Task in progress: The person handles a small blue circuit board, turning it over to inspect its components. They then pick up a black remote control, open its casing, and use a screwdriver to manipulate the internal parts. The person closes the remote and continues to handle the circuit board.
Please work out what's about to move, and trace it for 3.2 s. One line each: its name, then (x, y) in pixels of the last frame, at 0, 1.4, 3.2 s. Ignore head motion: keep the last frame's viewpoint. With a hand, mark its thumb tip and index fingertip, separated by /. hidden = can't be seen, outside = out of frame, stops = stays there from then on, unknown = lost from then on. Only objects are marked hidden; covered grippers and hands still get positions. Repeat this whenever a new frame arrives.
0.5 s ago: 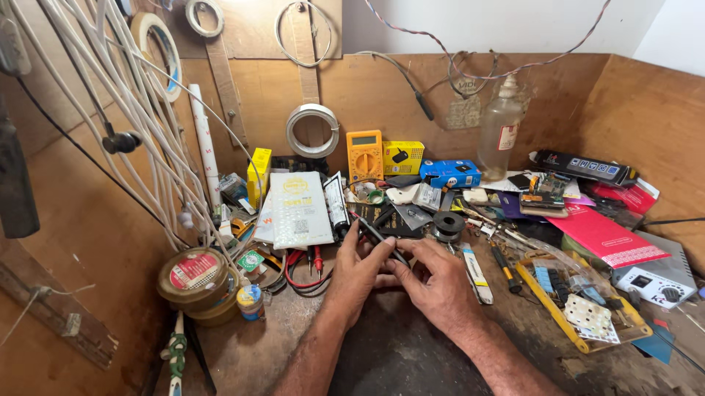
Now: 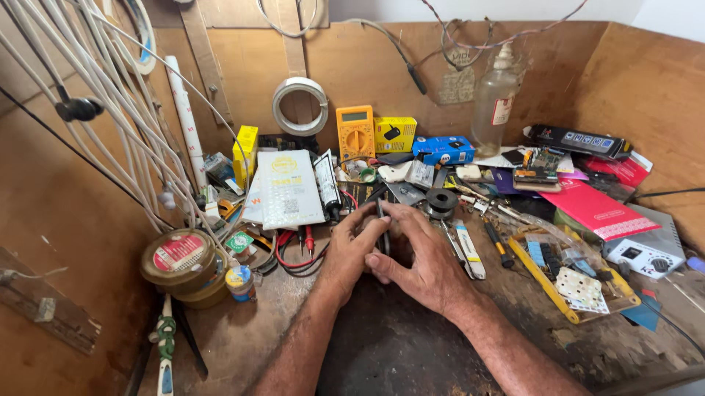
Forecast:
left hand: (381, 222)/(380, 207) (378, 239)/(367, 209) (364, 219)/(361, 214)
right hand: (369, 260)/(385, 204) (381, 232)/(390, 216) unknown

